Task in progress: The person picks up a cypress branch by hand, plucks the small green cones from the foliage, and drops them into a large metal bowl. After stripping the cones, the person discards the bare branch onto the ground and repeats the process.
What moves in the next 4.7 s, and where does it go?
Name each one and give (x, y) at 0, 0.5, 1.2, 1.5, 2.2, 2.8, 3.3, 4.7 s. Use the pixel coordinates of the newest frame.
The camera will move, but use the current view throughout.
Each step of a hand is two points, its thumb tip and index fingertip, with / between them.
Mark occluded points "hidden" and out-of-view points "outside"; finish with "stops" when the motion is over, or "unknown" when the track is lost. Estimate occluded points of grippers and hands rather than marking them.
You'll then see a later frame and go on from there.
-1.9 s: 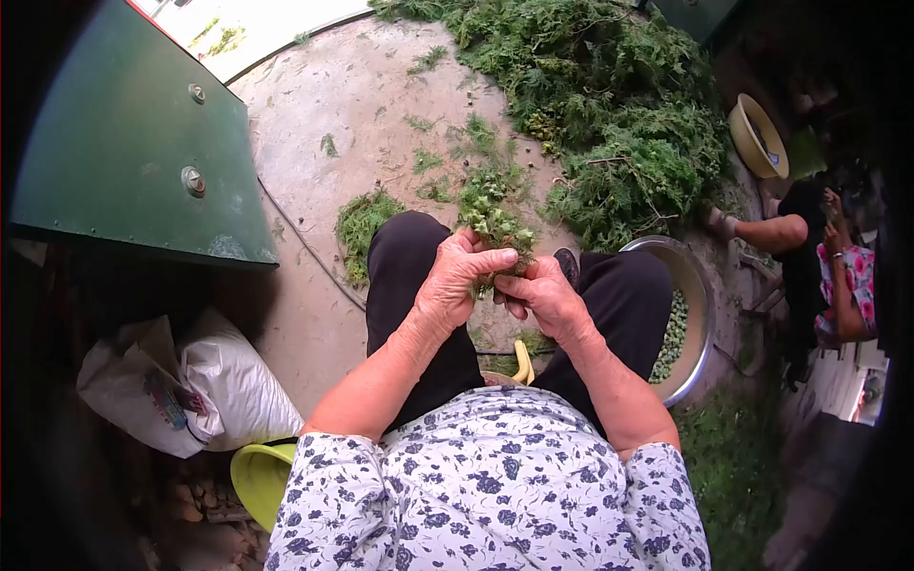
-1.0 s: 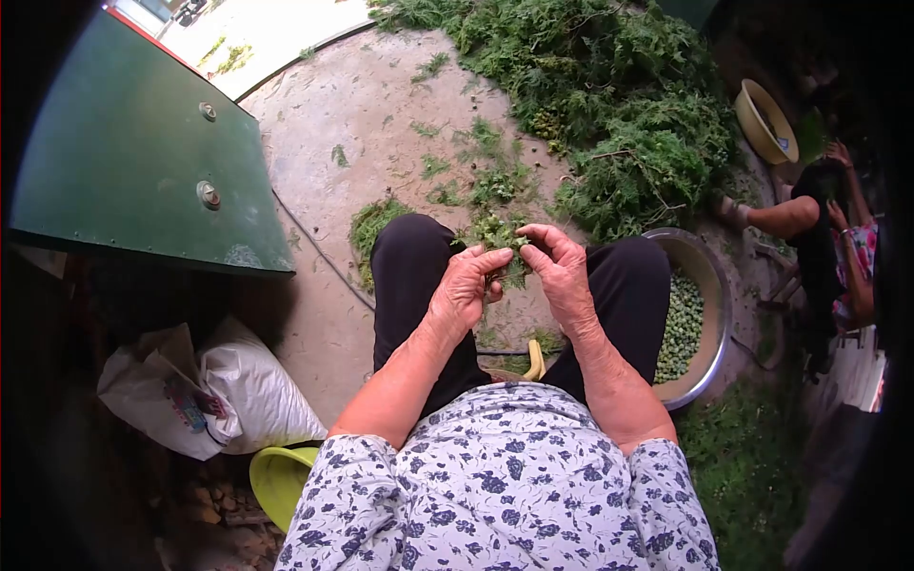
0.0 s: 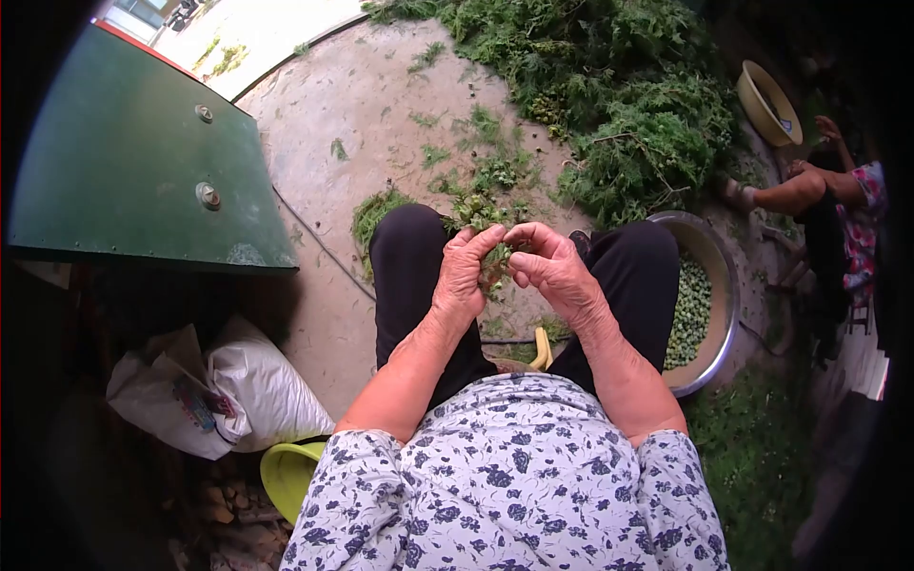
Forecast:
small cypress sprig with cones: (488, 236) (492, 230) (503, 235) (505, 233) (507, 237) (510, 246) stops
left hand: (497, 228)/(493, 229) (505, 231)/(500, 229) (516, 244)/(513, 247) (518, 238)/(512, 252) (522, 251)/(492, 274) (520, 250)/(524, 244) (519, 252)/(525, 250) (524, 256)/(525, 262)
right hand: (518, 256)/(510, 241) (523, 249)/(530, 238) (532, 219)/(516, 217) (526, 228)/(519, 222) (527, 236)/(525, 227) (540, 226)/(529, 232) (537, 227)/(523, 231) (537, 231)/(532, 245)

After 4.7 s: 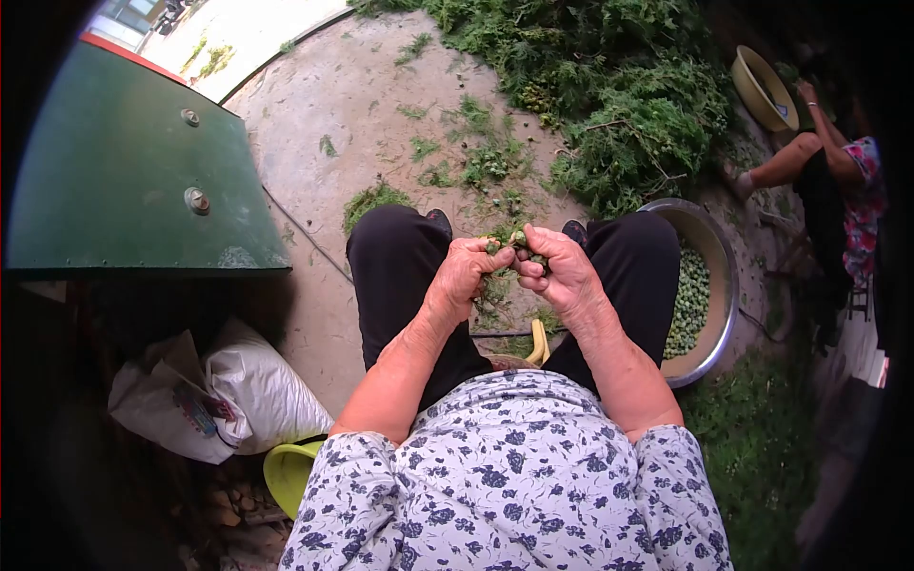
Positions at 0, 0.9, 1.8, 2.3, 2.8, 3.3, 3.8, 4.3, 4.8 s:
small cypress sprig with cones: (500, 247) (503, 240) (454, 227) (267, 216) hidden hidden hidden hidden hidden
left hand: (515, 252)/(516, 258) (509, 246)/(504, 258) (447, 213)/(459, 210) (257, 222)/(268, 219) (270, 199)/(280, 195) (361, 96)/(375, 95) (386, 114)/(398, 112) (395, 102)/(405, 94) (397, 103)/(408, 96)
right hand: (528, 225)/(524, 240) (533, 215)/(526, 226) (706, 295)/(705, 289) (701, 284)/(704, 272) (696, 186)/(694, 173) (560, 121)/(554, 131) (535, 210)/(533, 211) (494, 231)/(494, 225) (514, 207)/(520, 205)

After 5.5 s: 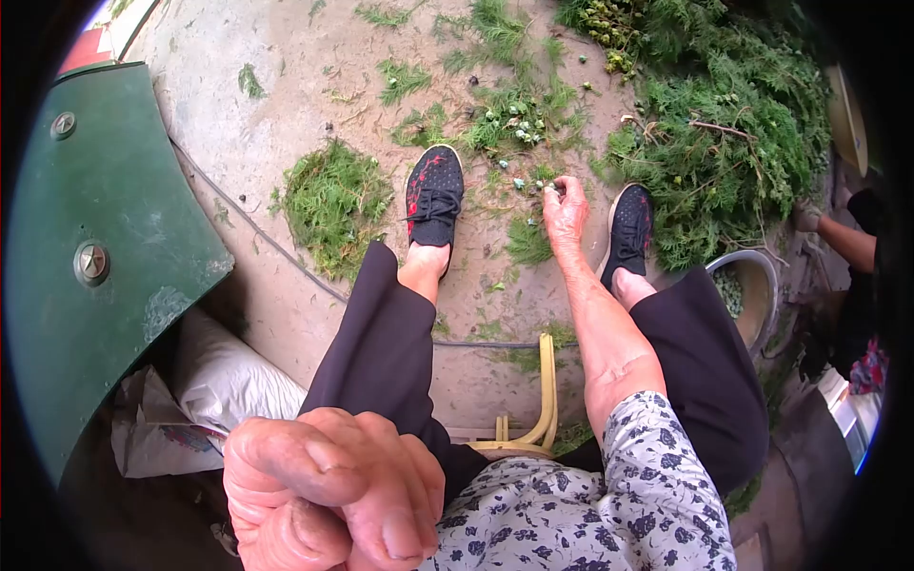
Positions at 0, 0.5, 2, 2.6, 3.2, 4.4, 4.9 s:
handful of loose green cones: (550, 187) (540, 178) (530, 171) (534, 203) (537, 227) hidden hidden
left hand: (293, 500)/(334, 456) (277, 486)/(326, 433) (281, 505)/(318, 416) (284, 492)/(314, 445) (309, 503)/(334, 433) (273, 522)/(312, 399) (281, 511)/(328, 417)
right hand: (547, 190)/(556, 183) (543, 182)/(547, 169) (519, 174)/(519, 168) (560, 190)/(559, 182) (527, 228)/(537, 220) (548, 113)/(547, 105) (546, 108)/(542, 109)

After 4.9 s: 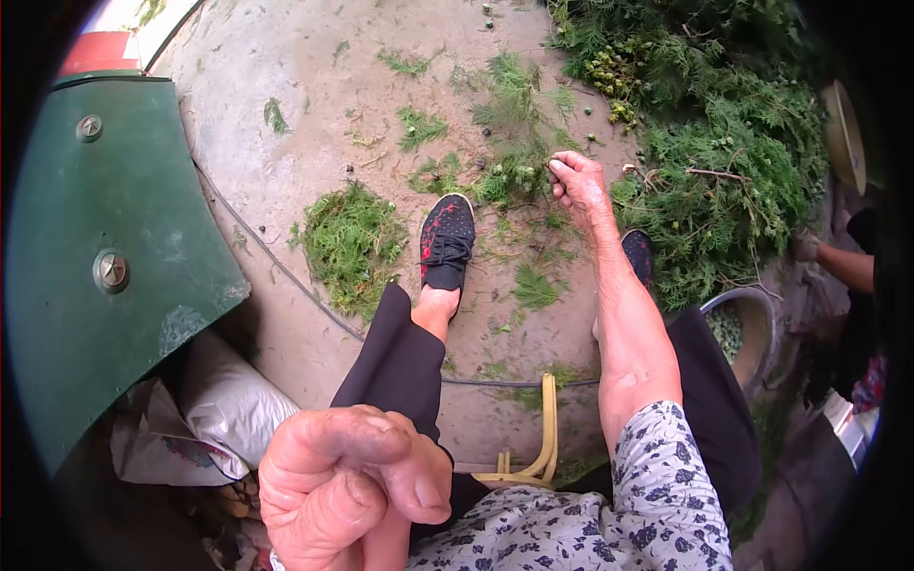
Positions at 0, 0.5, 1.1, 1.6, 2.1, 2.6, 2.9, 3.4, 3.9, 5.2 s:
cypress branch with pale green cones: (517, 143) (553, 521) (239, 359) (246, 308) (220, 349) (221, 353) (223, 357) (247, 337) (245, 337) (245, 319)
handful of loose green cones: hidden hidden (701, 251) hidden hidden hidden hidden (646, 159) (574, 173) (577, 183)
left hand: (349, 485)/(394, 416) (326, 452)/(347, 351) (220, 416)/(236, 361) (153, 367)/(171, 334) (140, 343)/(175, 285) (147, 349)/(179, 296) (146, 359)/(178, 301) (163, 381)/(197, 302) (159, 393)/(186, 326) (161, 389)/(178, 332)
right hand: (552, 162)/(549, 162) (631, 182)/(618, 178) (714, 181)/(671, 178) (602, 163)/(606, 161) (598, 122)/(607, 118) (605, 128)/(605, 125) (642, 154)/(645, 145) (649, 156)/(646, 145) (567, 174)/(570, 164) (576, 167)/(572, 158)

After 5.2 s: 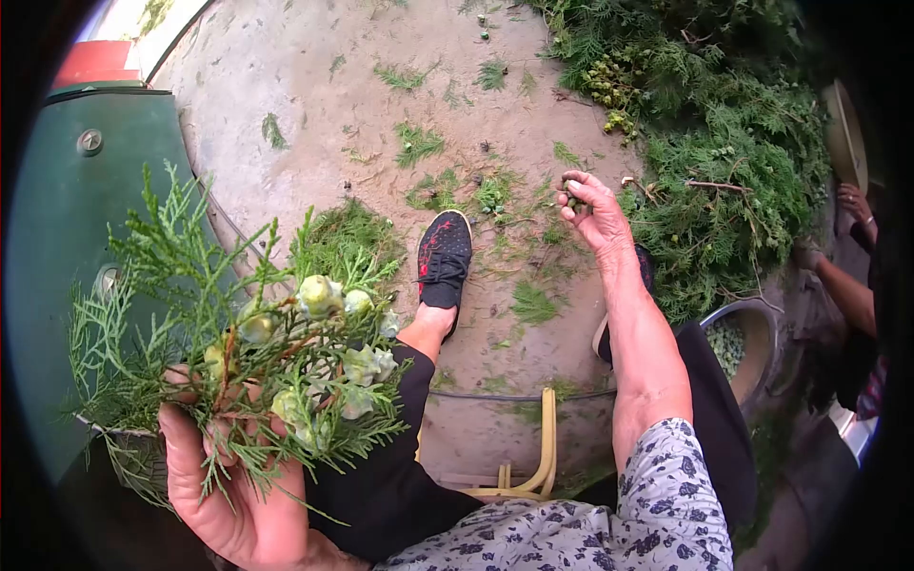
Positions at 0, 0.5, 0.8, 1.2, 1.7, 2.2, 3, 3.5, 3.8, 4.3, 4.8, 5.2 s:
cypress branch with pale green cones: (243, 343) (197, 375) (186, 362) (182, 346) (196, 356) (184, 348) (211, 367) (214, 367) (219, 364) (228, 369) stops
small bare cypress frond: (417, 143) (417, 143) (417, 143) (410, 136) (461, 169) stops
left hand: (161, 423)/(173, 376) (151, 413)/(161, 379) (144, 397)/(153, 364) (136, 403)/(144, 363) (143, 408)/(149, 363) (140, 407)/(141, 362) (147, 416)/(150, 369) (152, 431)/(157, 385) (152, 428)/(160, 379) (156, 430)/(161, 381) (149, 426)/(154, 380) (150, 430)/(153, 382)
right hand: (573, 183)/(569, 174) (728, 371)/(720, 356) (607, 238)/(598, 225) (413, 175)/(402, 164) (495, 155)/(491, 146) (419, 194)/(411, 194) (437, 199)/(429, 191) (536, 175)/(530, 168) (526, 166)/(522, 158) (509, 199)/(512, 182) (492, 199)/(501, 188) (515, 190)/(514, 187)

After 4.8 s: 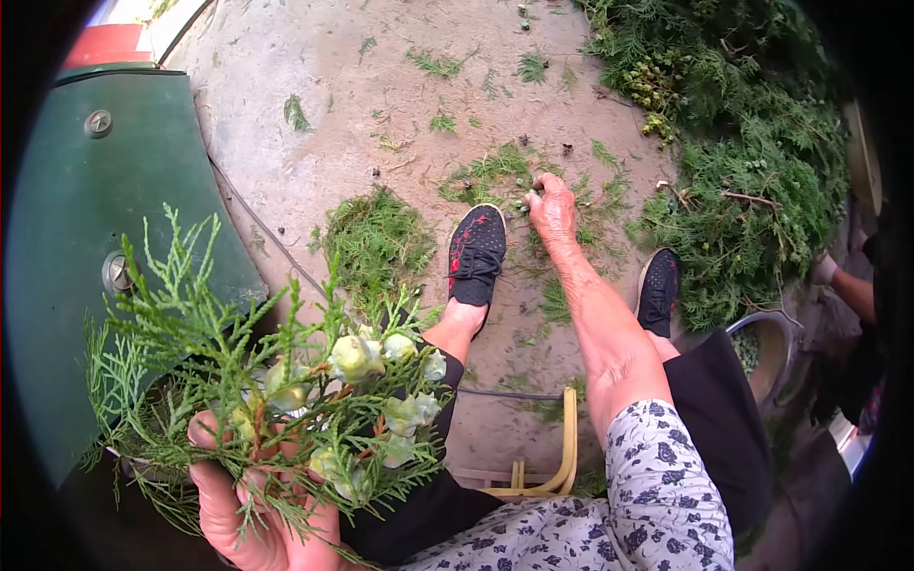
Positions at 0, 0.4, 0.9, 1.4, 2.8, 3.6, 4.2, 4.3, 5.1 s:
cypress branch with pale green cones: (271, 393) (266, 391) (264, 389) (264, 391) (269, 390) (273, 387) (272, 382) (264, 390) (390, 553)
handful of loose green cones: (531, 197) (538, 195) (547, 192) (526, 177) hidden (546, 223) (528, 210) (544, 213) (742, 543)
left hand: (174, 460)/(180, 413) (176, 464)/(179, 415) (180, 473)/(186, 420) (186, 476)/(198, 417) (179, 464)/(185, 404) (177, 473)/(182, 413) (177, 459)/(184, 404) (186, 448)/(194, 411) (337, 567)/(356, 538)
right hand: (529, 195)/(539, 184) (555, 188)/(554, 184) (535, 190)/(544, 182) (521, 177)/(520, 168) (518, 207)/(518, 200) (536, 224)/(538, 214) (523, 210)/(525, 197) (525, 216)/(529, 211) (792, 520)/(785, 504)

